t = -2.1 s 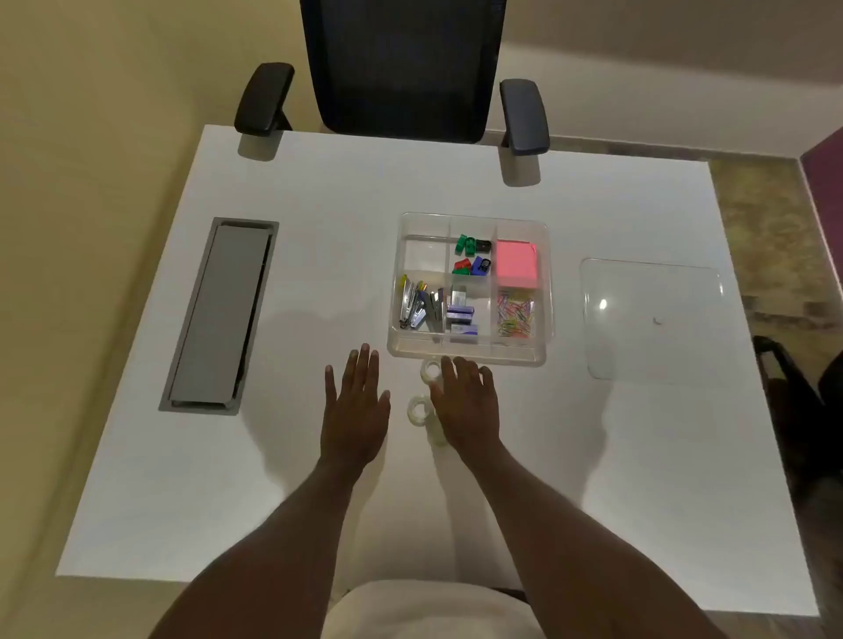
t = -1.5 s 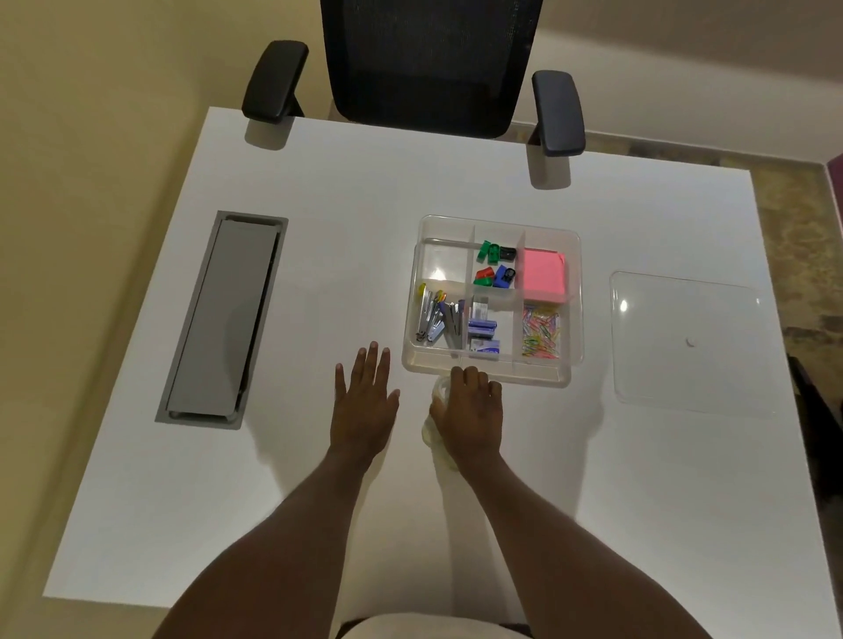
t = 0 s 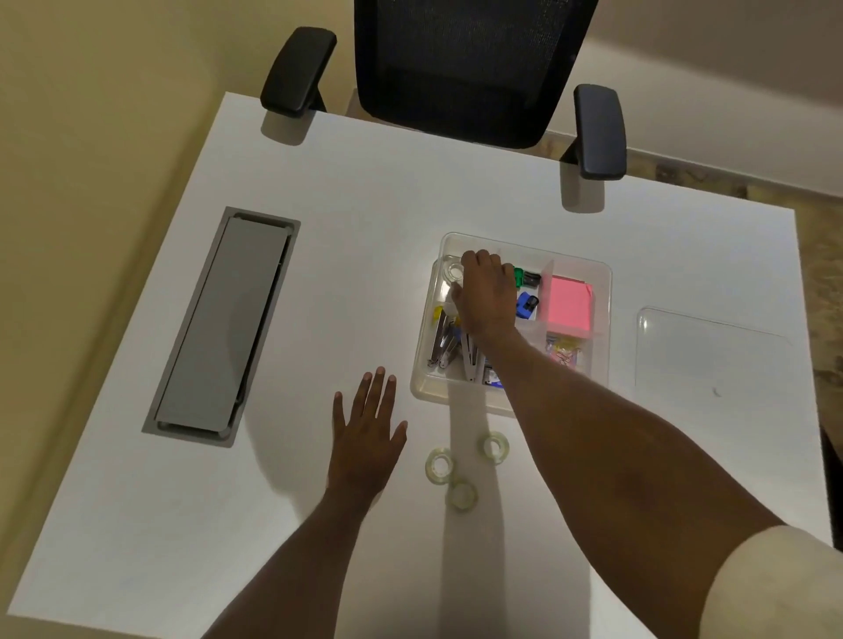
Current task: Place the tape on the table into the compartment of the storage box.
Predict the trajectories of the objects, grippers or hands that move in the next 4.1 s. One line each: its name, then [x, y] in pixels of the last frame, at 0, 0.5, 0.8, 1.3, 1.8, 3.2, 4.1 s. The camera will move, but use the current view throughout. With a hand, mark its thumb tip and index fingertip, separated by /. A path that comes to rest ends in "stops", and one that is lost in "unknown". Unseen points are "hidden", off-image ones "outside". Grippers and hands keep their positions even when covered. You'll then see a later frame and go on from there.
clear tape roll: [493, 447] [492, 451] [491, 454] [491, 450] [485, 368] [478, 284] [478, 284]
left hand: [402, 420]/[387, 377] [403, 423]/[389, 379] [410, 427]/[391, 381] [409, 434]/[392, 387] stops
right hand: [462, 285]/[468, 270] [468, 388]/[475, 378] [486, 461]/[498, 446] [482, 460]/[503, 438] [472, 369]/[498, 344] [469, 354]/[474, 341] [434, 489]/[449, 452]

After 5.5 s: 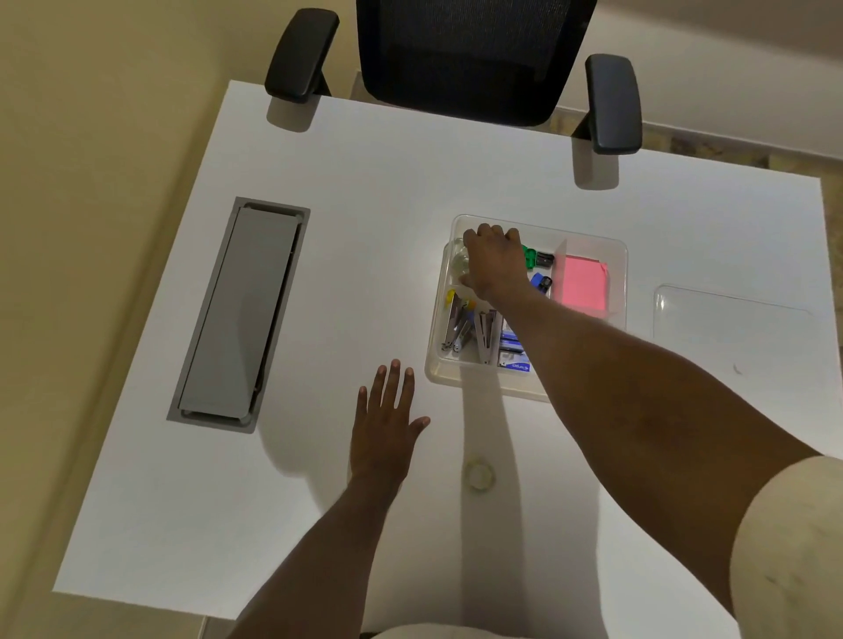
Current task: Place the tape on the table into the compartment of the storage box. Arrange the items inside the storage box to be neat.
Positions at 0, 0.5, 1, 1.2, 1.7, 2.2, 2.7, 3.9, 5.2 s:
clear tape roll: [478, 476] [478, 476] [478, 476] [478, 476] [481, 476] [496, 338] [487, 276] [492, 283] hidden
left hand: [425, 415]/[405, 369] [426, 415]/[405, 369] [428, 417]/[407, 369] [424, 412]/[403, 364] [430, 416]/[408, 368] [426, 417]/[407, 368] [428, 416]/[406, 368] [409, 352]/[406, 315] [474, 262]/[464, 247]
right hand: [466, 275]/[475, 246] [480, 312]/[487, 290] [477, 431]/[490, 408] [471, 469]/[485, 435] [473, 488]/[484, 454] [484, 348]/[501, 316] [477, 272]/[501, 252] [508, 317]/[517, 287] [472, 276]/[481, 248]

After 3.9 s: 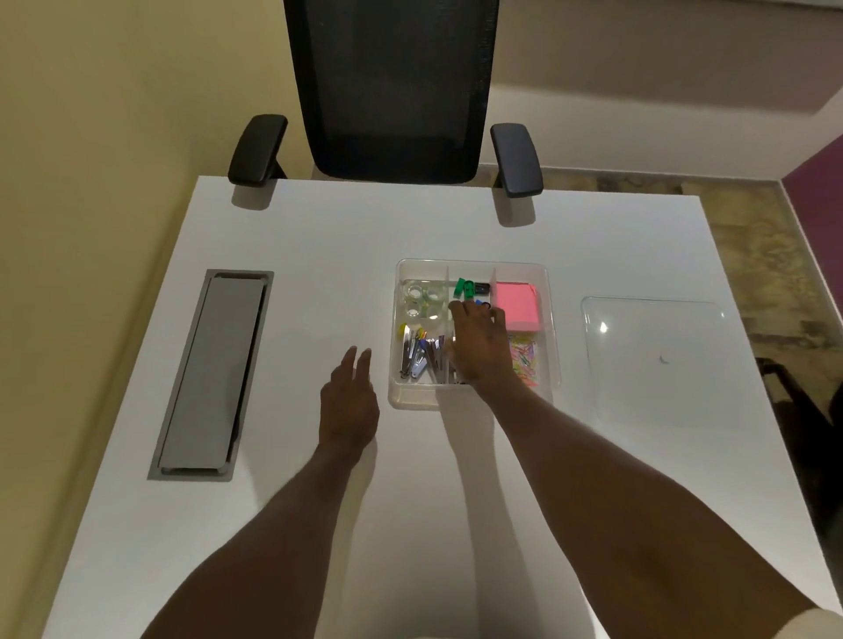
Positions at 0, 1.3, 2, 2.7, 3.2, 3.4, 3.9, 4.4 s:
clear tape roll: [414, 292] [416, 289] [431, 288] stops
clear tape roll: [412, 310] hidden hidden [426, 306] [425, 307] [428, 307] [432, 304] [433, 302]
left hand: [368, 380]/[363, 348] [418, 295]/[410, 285] [429, 293]/[417, 289] [410, 307]/[408, 305] [418, 305]/[414, 303] [423, 309]/[419, 313] [424, 303]/[417, 301] [432, 299]/[420, 293]
right hand: [450, 337]/[453, 311] [418, 307]/[424, 284] [432, 303]/[434, 291] [428, 321]/[437, 326] [429, 323]/[436, 320] [430, 323]/[438, 320] [439, 332]/[438, 313] [441, 333]/[436, 310]

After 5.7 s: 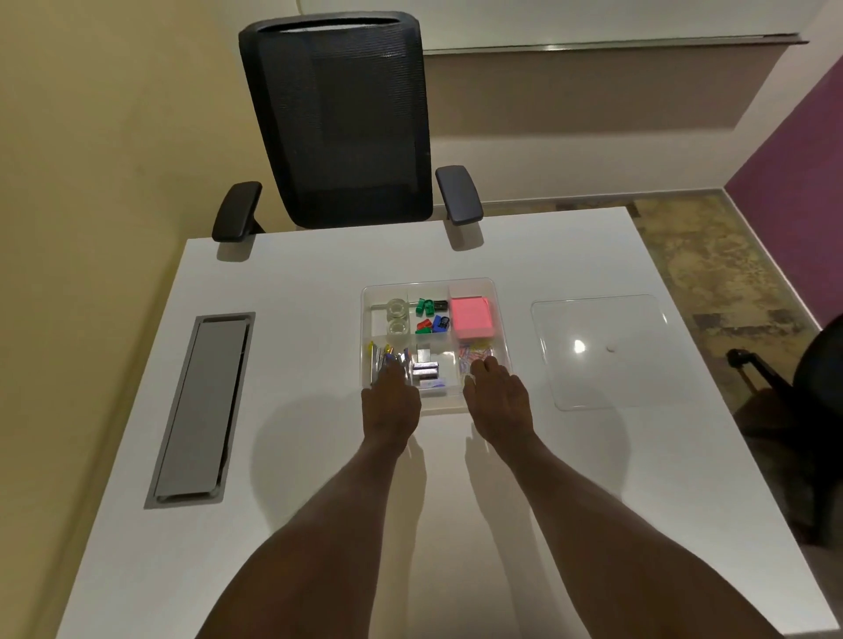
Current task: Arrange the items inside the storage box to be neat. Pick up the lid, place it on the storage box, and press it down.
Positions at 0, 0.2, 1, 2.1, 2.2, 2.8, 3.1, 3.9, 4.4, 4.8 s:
clear plastic lid: [610, 349] [610, 349] [610, 349] [614, 328] [612, 315] [510, 282] [459, 286] [439, 324] [435, 332] [433, 333]
left hand: [403, 384]/[400, 367] [436, 386]/[435, 376] [554, 363]/[543, 356] [542, 326]/[537, 314] [535, 312]/[534, 299] [419, 282]/[417, 278] [360, 299]/[360, 290] [365, 331]/[354, 325] [362, 330]/[360, 332] [362, 330]/[360, 330]
right hand: [482, 397]/[480, 391] [516, 392]/[515, 391] [654, 340]/[660, 341] [702, 324]/[694, 314] [704, 317]/[694, 301] [617, 281]/[606, 274] [569, 275]/[573, 264] [519, 312]/[522, 310] [505, 320]/[506, 323] [502, 320]/[503, 327]

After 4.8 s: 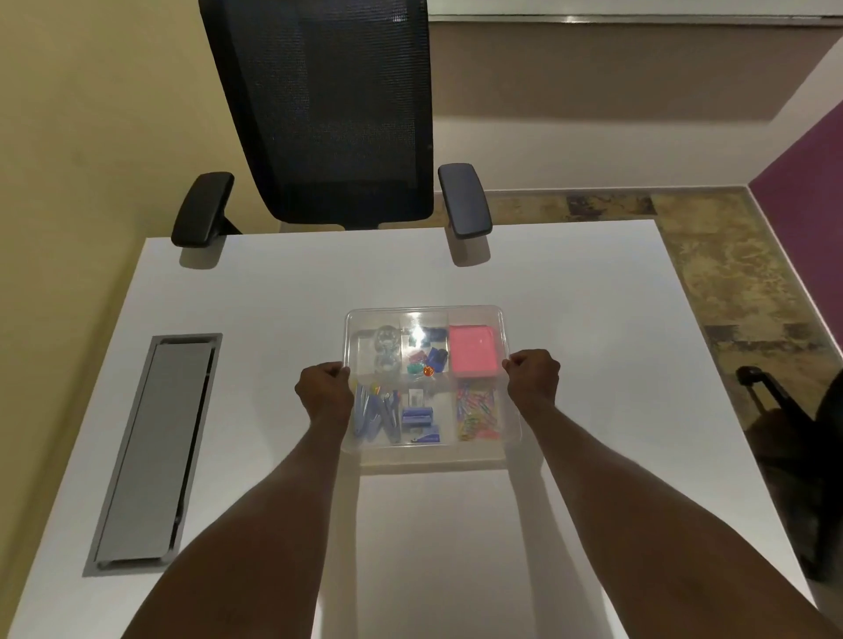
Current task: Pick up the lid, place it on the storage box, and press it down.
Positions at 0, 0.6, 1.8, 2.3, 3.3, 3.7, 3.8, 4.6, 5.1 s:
clear plastic lid: [428, 374] [431, 381] [432, 382] [430, 384] [433, 385] [432, 389] stops
clear compartment storage box: [427, 387] [427, 387] [427, 387] [427, 387] [427, 387] [427, 387] [427, 387] [427, 387] [432, 403]
left hand: [344, 372]/[343, 369] [346, 384]/[344, 379] [385, 342]/[357, 316] [457, 352]/[444, 317] [457, 352]/[445, 317] [408, 405]/[388, 370] [399, 413]/[378, 378] [399, 415]/[379, 379] [445, 468]/[416, 413]
right hand: [510, 364]/[511, 373] [513, 369]/[517, 367] [473, 334]/[484, 307] [489, 374]/[501, 351] [461, 406]/[476, 374] [432, 417]/[454, 384] [432, 418]/[455, 383] [430, 418]/[453, 382] [430, 470]/[445, 417]

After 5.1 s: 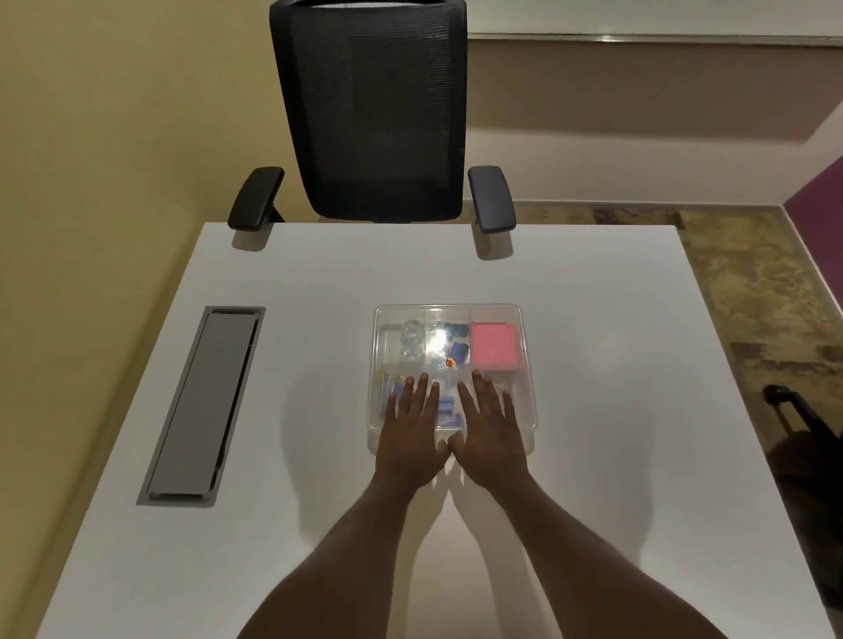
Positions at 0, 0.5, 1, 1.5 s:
clear plastic lid: [450, 365] [452, 364] [462, 328] [464, 322]
clear compartment storage box: [450, 375] [451, 374] [461, 338] [464, 332]
left hand: [459, 432]/[435, 383] [442, 427]/[442, 387] [447, 385]/[451, 348] [445, 376]/[440, 345]
right hand: [445, 433]/[462, 388] [463, 454]/[463, 414] [474, 387]/[471, 352] [468, 395]/[472, 365]

